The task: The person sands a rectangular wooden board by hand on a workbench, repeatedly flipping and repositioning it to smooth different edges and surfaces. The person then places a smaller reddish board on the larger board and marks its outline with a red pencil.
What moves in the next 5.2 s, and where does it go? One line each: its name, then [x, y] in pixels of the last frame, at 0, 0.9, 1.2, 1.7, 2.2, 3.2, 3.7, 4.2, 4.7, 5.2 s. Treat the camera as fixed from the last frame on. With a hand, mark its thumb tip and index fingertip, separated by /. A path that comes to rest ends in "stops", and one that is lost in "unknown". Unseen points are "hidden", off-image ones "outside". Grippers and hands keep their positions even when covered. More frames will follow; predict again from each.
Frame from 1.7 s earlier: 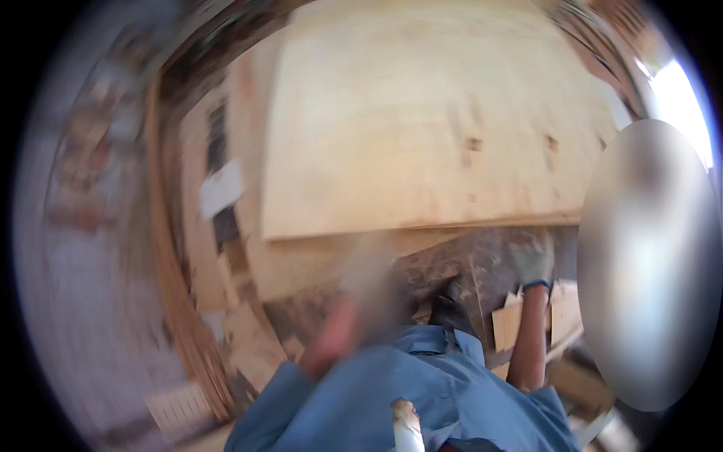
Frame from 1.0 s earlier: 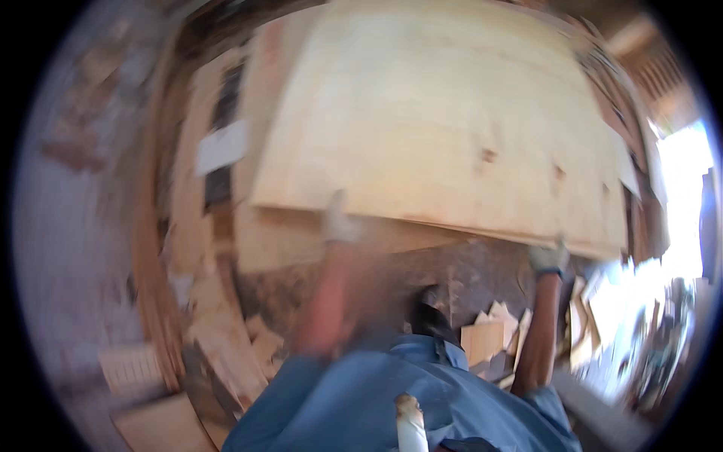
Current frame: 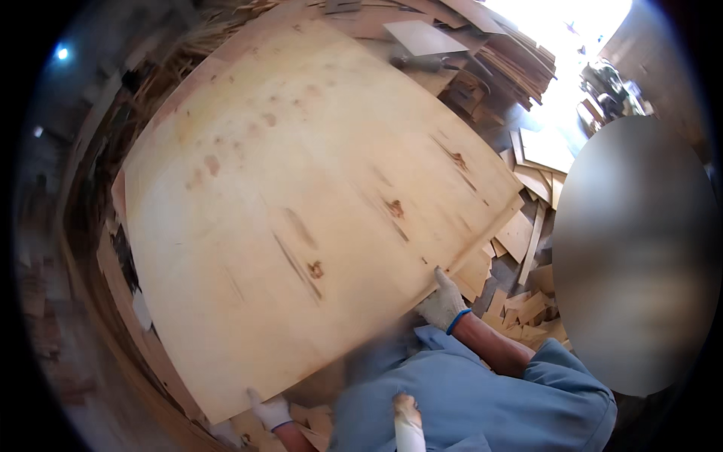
large pale plywood sheet: [294, 198] [263, 233] [272, 205] [287, 171] [293, 161] [296, 158] [306, 123] [297, 127] [284, 133] [281, 133]
white four-sided offcut panel: [424, 38] [424, 38] [424, 38] [424, 38] [424, 38] [424, 38] [424, 44] [384, 18] [359, 12] [359, 12]
left hand: [251, 389]/[257, 377] [322, 377]/[322, 370] [273, 366]/[278, 356] [293, 351]/[308, 343] [358, 268]/[373, 260] [394, 267]/[394, 262] [442, 218]/[436, 220] [440, 224]/[431, 228] [430, 234]/[422, 241] [422, 243]/[413, 248]
right hand: [426, 282]/[412, 275] [460, 203]/[438, 207] [424, 187]/[406, 196] [451, 207]/[450, 206] [463, 118]/[468, 123] [473, 118]/[476, 123] [460, 42]/[454, 47] [429, 20]/[425, 24] [418, 17]/[415, 19] [455, 30]/[450, 34]

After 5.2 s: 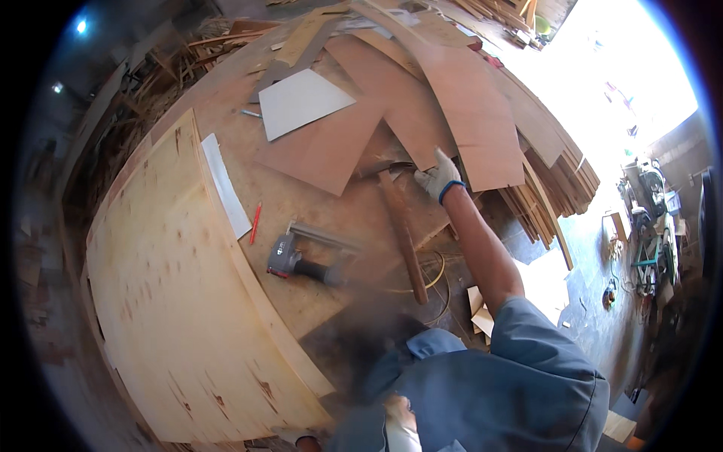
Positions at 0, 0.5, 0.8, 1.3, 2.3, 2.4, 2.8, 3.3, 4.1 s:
large pale plywood sheet: [175, 299] [175, 297] [172, 302] [173, 299] [176, 299] [179, 309] [181, 338] stops
long reddish rectangular board: [398, 99] [397, 95] [394, 92] [400, 79] [380, 107] [382, 115] [271, 282] [273, 410] [250, 374]
left hand: [274, 421]/[277, 412] [272, 426]/[277, 415] [273, 427]/[278, 414] [273, 428]/[280, 414] [277, 420]/[283, 408] [285, 418]/[293, 408] [242, 414]/[255, 394] outside/[268, 439] [258, 447]/[254, 446]
right hand: [427, 152]/[421, 154] [435, 143]/[429, 143] [449, 139]/[442, 137] [464, 117]/[456, 120] [411, 132]/[400, 132] [409, 144]/[399, 146] [426, 349]/[402, 306] [342, 348]/[329, 343] [298, 367]/[299, 363]

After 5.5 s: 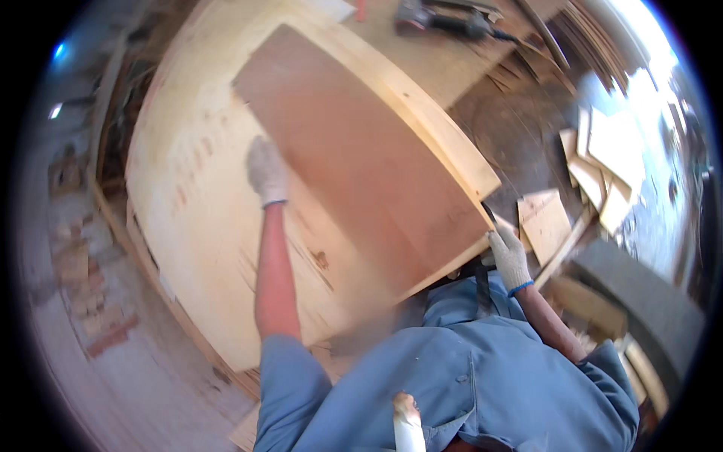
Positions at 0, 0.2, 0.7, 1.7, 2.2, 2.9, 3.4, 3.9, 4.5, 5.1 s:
long reddish rectangular board: [356, 158] [358, 170] [354, 182] [359, 189] [356, 189] [354, 152] [354, 144] [355, 144] [353, 142] [361, 177]
left hand: [268, 145]/[256, 139] [245, 110]/[237, 105] [214, 74]/[213, 69] [222, 72]/[224, 63] [220, 73]/[221, 64] [232, 79]/[236, 75] [235, 76]/[239, 72] [238, 76]/[241, 72] [240, 76]/[243, 70] [230, 79]/[228, 72]
right hand: [490, 235]/[489, 229] [493, 245]/[490, 241] [468, 257]/[466, 260] [469, 249]/[465, 265] [467, 253]/[463, 258] [480, 268]/[475, 281] [483, 279]/[479, 292] [482, 280]/[478, 292] [484, 276]/[480, 289] [473, 274]/[467, 275]

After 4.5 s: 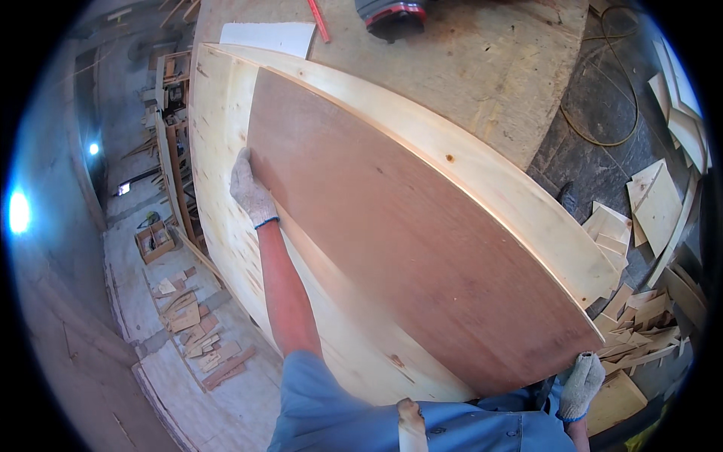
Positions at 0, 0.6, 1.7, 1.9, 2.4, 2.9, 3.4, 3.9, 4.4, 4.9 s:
long reddish rectangular board: [401, 226] [427, 260] [436, 248] [430, 208] [422, 239] [388, 227] [359, 212] [377, 209] [370, 217] [349, 203]
grey pneumatic nail gun: [392, 17] [392, 17] [392, 17] [392, 17] [392, 17] outside outside stops
red pencil: [319, 19] [319, 19] [319, 19] [319, 19] [319, 19] [319, 19] [319, 19] [330, 12] [291, 6] [226, 132]
left hand: [243, 162]/[246, 151] [243, 160]/[239, 150] [242, 138]/[248, 134] [259, 132]/[255, 129] [375, 146]/[347, 132] [386, 141]/[349, 128] [385, 149]/[352, 133] [386, 151]/[351, 133] [362, 158]/[325, 156] [362, 166]/[325, 162]
right hand: [585, 356]/[579, 369] [571, 361]/[565, 359] [512, 407]/[517, 389] [585, 394]/[591, 376] [588, 64]/[585, 22] outside [334, 33]/[340, 28] [342, 8]/outside [269, 13]/[293, 30] [219, 131]/[238, 134]

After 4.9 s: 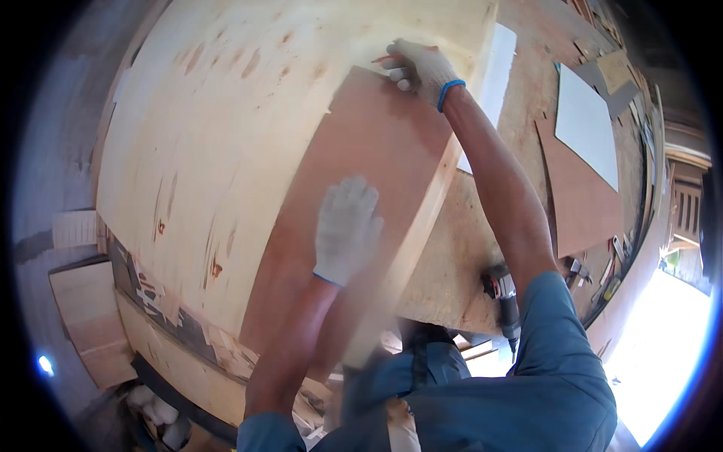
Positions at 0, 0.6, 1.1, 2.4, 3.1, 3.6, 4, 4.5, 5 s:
long reddish rectangular board: [345, 215] [346, 205] [357, 209] [343, 261] [334, 235] [328, 220] [331, 212] stops
red pencil: [398, 55] [370, 56] [479, 90] [223, 327] [305, 105] [314, 74] [322, 71] [356, 21] [335, 54]
left hand: [375, 220]/[373, 190] [374, 220]/[374, 189] [374, 218]/[375, 189] [379, 219]/[379, 208] [373, 213]/[372, 202] [367, 209]/[367, 197] stops
right hand: [399, 41]/[389, 54] [367, 44]/[365, 59] [464, 85]/[468, 102] [226, 333]/[236, 331] [300, 103]/[316, 108] [312, 72]/[326, 79] [318, 74]/[334, 78] [342, 28]/[355, 36] [324, 56]/[337, 65]

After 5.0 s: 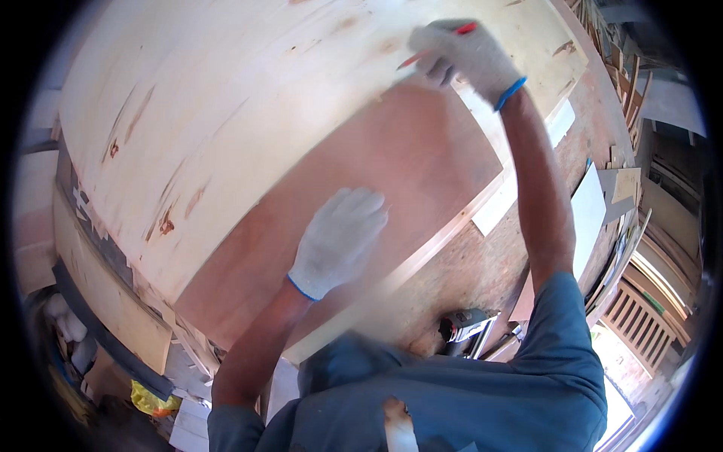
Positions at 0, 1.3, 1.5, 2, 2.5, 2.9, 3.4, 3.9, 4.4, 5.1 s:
long reddish rectangular board: [339, 215] [339, 235] [312, 250] [279, 291] [301, 260] [319, 256] [285, 268] [199, 170] [166, 193] [183, 190]
red pencil: [435, 46] [441, 263] [416, 290] [354, 341] [337, 334] [349, 353] [337, 375] [195, 304] [173, 319] [169, 282]
left hand: [371, 231]/[382, 217] [371, 223]/[382, 212] [376, 223]/[384, 199] [256, 232]/[264, 209] [224, 276]/[219, 253] [225, 268]/[230, 243] [209, 242]/[228, 234] [122, 158]/[139, 158] [131, 156]/[147, 153] [147, 138]/[160, 127]
right hand: [417, 37]/[420, 54] [454, 251]/[435, 238] [425, 283]/[407, 270] [350, 335]/[350, 317] [331, 330]/[336, 312] [349, 340]/[356, 327] [338, 357]/[350, 344] [190, 294]/[200, 283] [168, 314]/[164, 308] [167, 278]/[163, 272]

